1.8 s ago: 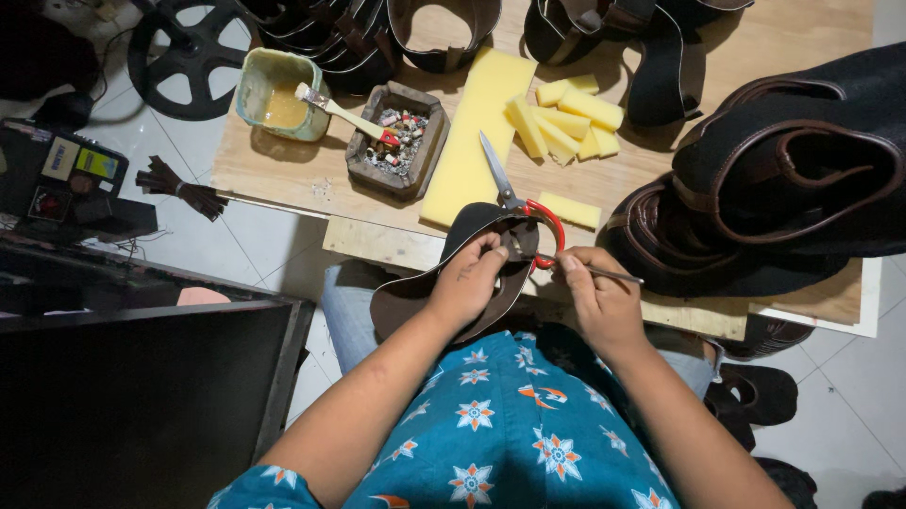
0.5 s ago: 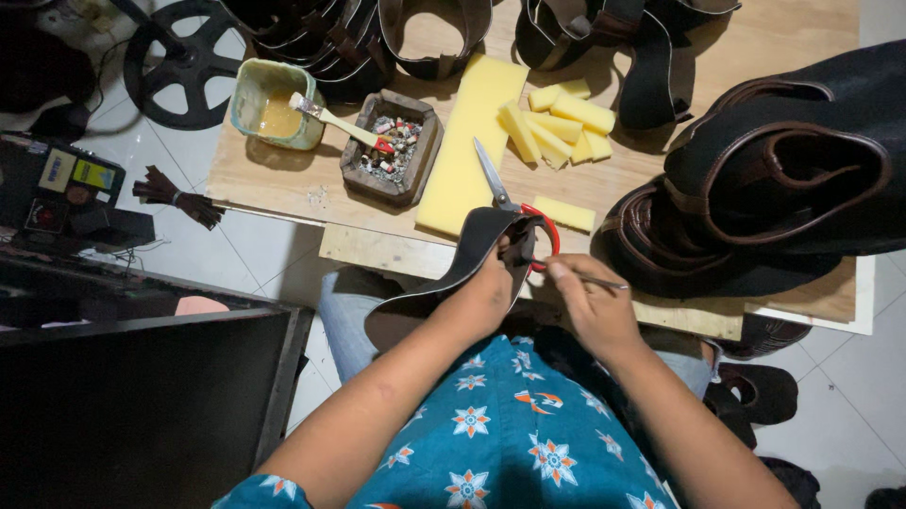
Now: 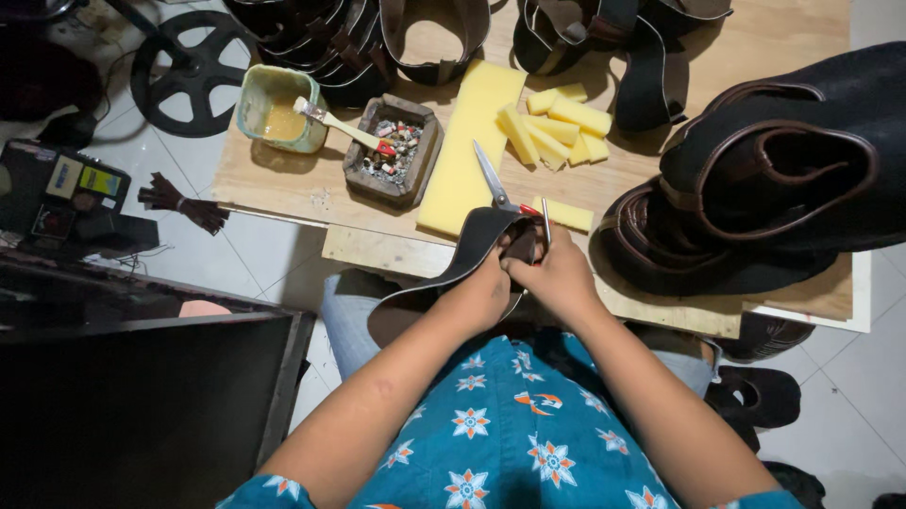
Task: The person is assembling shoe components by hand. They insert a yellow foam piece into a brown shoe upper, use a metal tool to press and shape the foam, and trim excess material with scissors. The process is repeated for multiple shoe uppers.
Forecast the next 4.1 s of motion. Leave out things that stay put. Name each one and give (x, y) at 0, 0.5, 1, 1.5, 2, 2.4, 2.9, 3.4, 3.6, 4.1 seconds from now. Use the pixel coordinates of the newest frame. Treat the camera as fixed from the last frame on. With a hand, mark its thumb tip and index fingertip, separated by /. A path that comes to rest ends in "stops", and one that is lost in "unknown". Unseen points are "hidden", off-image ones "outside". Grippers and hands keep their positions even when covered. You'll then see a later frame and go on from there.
black and brown shoe upper: (456, 276) (450, 275) (491, 136) (574, 187) (567, 207) (449, 205) (441, 240) (439, 241) (441, 245) (444, 267)
thin metal rod tool: (546, 233) (536, 225) (559, 267) (536, 301) (537, 303) (562, 241) (564, 236) (568, 245) (573, 247) (558, 233)
left hand: (503, 268)/(509, 230) (499, 258)/(501, 223) (556, 334)/(531, 332) (478, 247)/(477, 212) (484, 254)/(461, 205) (451, 266)/(389, 226) (516, 261)/(517, 238) (525, 242)/(521, 246) (517, 237)/(515, 245) (519, 239)/(511, 248)
right hand: (508, 264)/(531, 234) (506, 246)/(514, 234) (535, 206)/(532, 212) (507, 237)/(505, 232) (512, 232)/(505, 224) (532, 239)/(534, 238) (531, 252)/(536, 246) (548, 232)/(540, 236) (552, 227)/(548, 236) (544, 251)/(557, 231)

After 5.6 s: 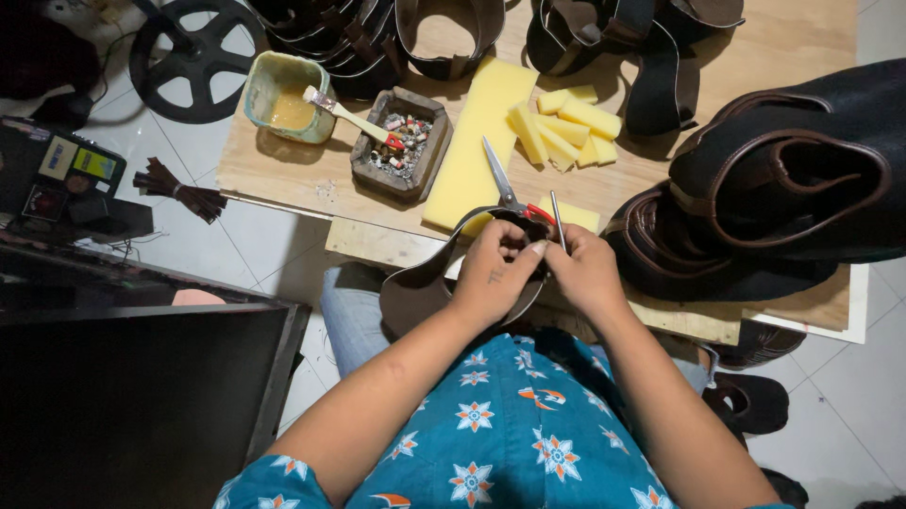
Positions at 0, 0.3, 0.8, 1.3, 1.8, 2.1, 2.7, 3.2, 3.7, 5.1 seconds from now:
black and brown shoe upper: (450, 269) (447, 270) (446, 271) (447, 272) (448, 271) (448, 270) (450, 271) (453, 270) (452, 266) (530, 172)
thin metal rod tool: (559, 233) (555, 235) (603, 245) (578, 262) (573, 259) (588, 259) (582, 267) (600, 242) (576, 240) (602, 227)
left hand: (538, 249)/(524, 240) (523, 249)/(513, 255) (516, 246)/(512, 250) (518, 246)/(513, 248) (519, 246)/(528, 246) (521, 245)/(521, 244) (527, 249)/(525, 255) (533, 247)/(523, 244) (540, 248)/(515, 243) (566, 302)/(523, 246)
right hand: (546, 244)/(542, 239) (539, 246)/(542, 253) (596, 239)/(589, 235) (554, 254)/(560, 256) (547, 260)/(554, 259) (560, 250)/(562, 251) (554, 257)/(553, 251) (583, 240)/(570, 246) (553, 245)/(559, 238) (557, 226)/(555, 225)

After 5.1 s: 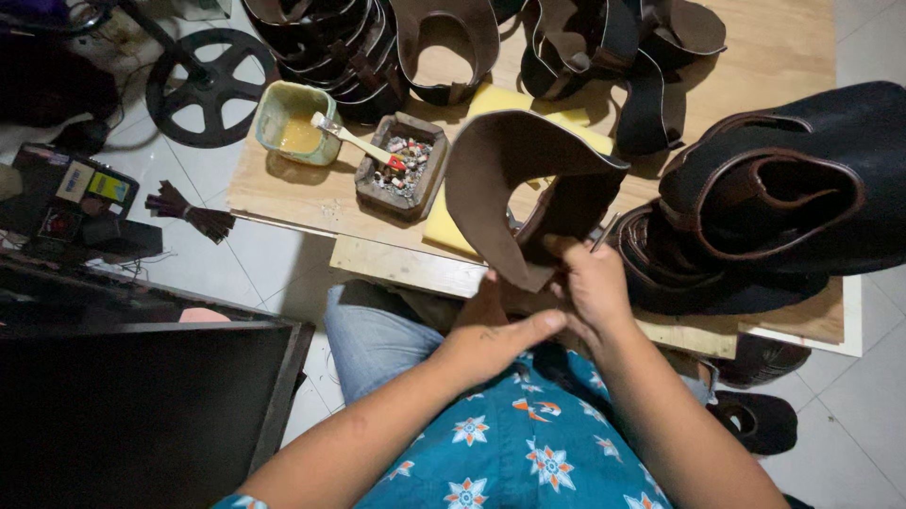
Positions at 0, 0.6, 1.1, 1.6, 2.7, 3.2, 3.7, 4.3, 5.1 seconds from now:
black and brown shoe upper: (527, 191) (556, 191) (584, 244) (432, 345) (463, 363) (467, 375) (462, 377) (475, 366) (461, 373)
thin metal rod tool: (597, 243) (535, 317) (530, 315) hidden (540, 283) (537, 298) (540, 281) (521, 293) (528, 288)
left hand: (563, 315)/(520, 262) (485, 245)/(485, 215) (506, 267)/(510, 242) (486, 342)/(481, 312) (463, 269)/(457, 256) (479, 290)/(472, 278) (477, 288)/(473, 275) (478, 281)/(474, 273) (477, 278)/(469, 272)
right hand: (554, 243)/(552, 242) (536, 241)/(530, 223) (535, 271)/(528, 243) (506, 301)/(499, 287) (505, 303)/(516, 289) (500, 304)/(512, 297) (498, 301)/(513, 283) (495, 310)/(532, 315) (494, 311)/(514, 293)

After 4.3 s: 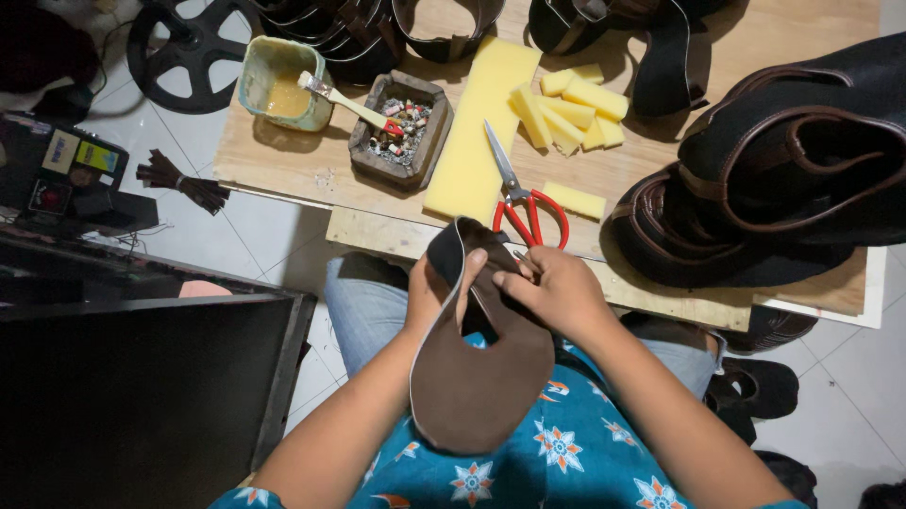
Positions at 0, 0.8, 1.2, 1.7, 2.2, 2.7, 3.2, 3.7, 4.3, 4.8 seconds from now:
black and brown shoe upper: (478, 339) (465, 347) (466, 351) (452, 292) (480, 342) (494, 304) (480, 329) (454, 263) (446, 230) (504, 246)
thin metal rod tool: (527, 264) (533, 259) (533, 262) (531, 262) (545, 262) (531, 267) (543, 262) (549, 253) (572, 248) (555, 263)
left hand: (482, 253)/(477, 244) (480, 250)/(472, 244) (489, 262)/(490, 254) (488, 255)/(491, 240) (498, 259)/(477, 236) (492, 260)/(481, 242) (512, 270)/(508, 234) (494, 255)/(499, 233) (486, 263)/(498, 245) (503, 274)/(503, 266)
right hand: (500, 283)/(538, 287) (498, 284)/(519, 265) (503, 272)/(512, 273) (505, 274)/(507, 261) (511, 272)/(526, 266) (505, 279)/(512, 262) (507, 272)/(517, 248) (518, 266)/(519, 249) (538, 254)/(527, 252) (522, 261)/(533, 254)

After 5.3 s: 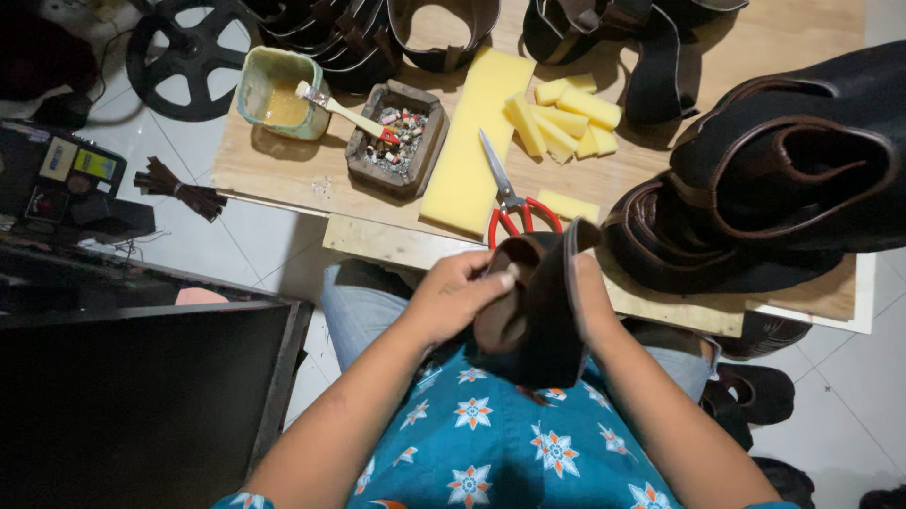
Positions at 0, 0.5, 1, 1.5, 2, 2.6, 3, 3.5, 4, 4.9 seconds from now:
black and brown shoe upper: (535, 304) (578, 198) (624, 199) (603, 170) (562, 136) (496, 239) (514, 212) (505, 238) (497, 275) outside
left hand: (507, 283)/(515, 275) (512, 207)/(508, 193) (517, 232)/(507, 185) (524, 243)/(520, 211) (486, 237)/(480, 211) (484, 268)/(494, 270) (516, 299)/(516, 297) (468, 265)/(491, 277) (448, 273)/(488, 271) (364, 262)/(361, 274)
right hand: (548, 250)/(529, 262) (535, 213)/(529, 216) (559, 204)/(551, 200) (539, 212)/(547, 208) (538, 302)/(558, 242) (535, 329)/(533, 314) (529, 330)/(533, 325) (540, 338)/(540, 313) (523, 349)/(540, 336) outside

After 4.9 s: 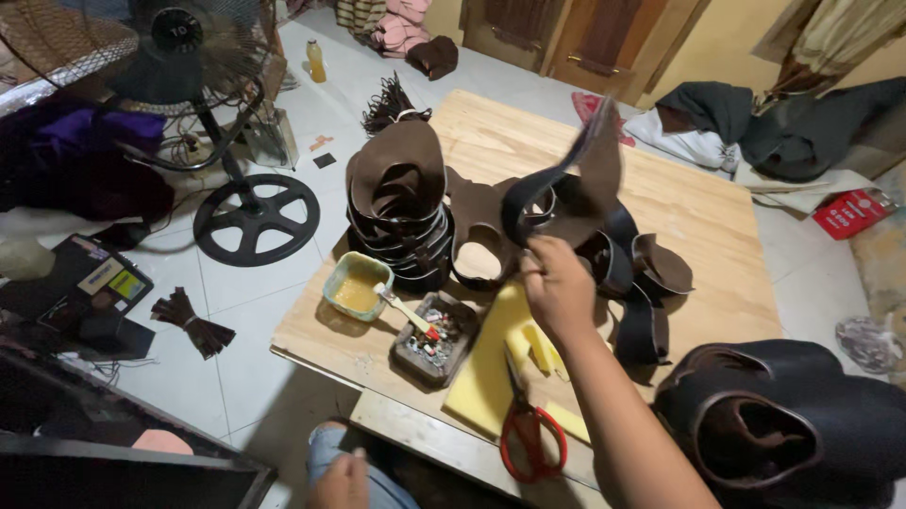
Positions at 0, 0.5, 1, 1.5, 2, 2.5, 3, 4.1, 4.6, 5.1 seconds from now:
black and brown shoe upper: (569, 184) (496, 224) (490, 232) stops
thin metal rod tool: hidden (537, 211) (576, 186) (568, 455) (511, 493) (493, 475) (502, 483) (542, 412) (543, 227) (518, 202)
black and brown shoe upper: (602, 254) (602, 254) (555, 172) (518, 330) (522, 413) (515, 403) (513, 368) (524, 305) (562, 173) (494, 227)
left hand: (366, 437)/(358, 448) (379, 426)/(366, 437) (383, 424)/(370, 438) (381, 449)/(371, 461) (488, 503)/(461, 426) (473, 471)/(456, 421) (488, 492)/(457, 419) (361, 449)/(347, 449) (362, 455)/(344, 444) (369, 428)/(343, 412)
right hand: (528, 255)/(530, 238) (541, 216)/(536, 201) (557, 188)/(568, 173) (545, 448)/(551, 432) (508, 508)/(498, 488) (496, 486)/(489, 470) (505, 489)/(495, 458) (608, 337)/(586, 330) (528, 229)/(534, 223) (498, 219)/(528, 197)

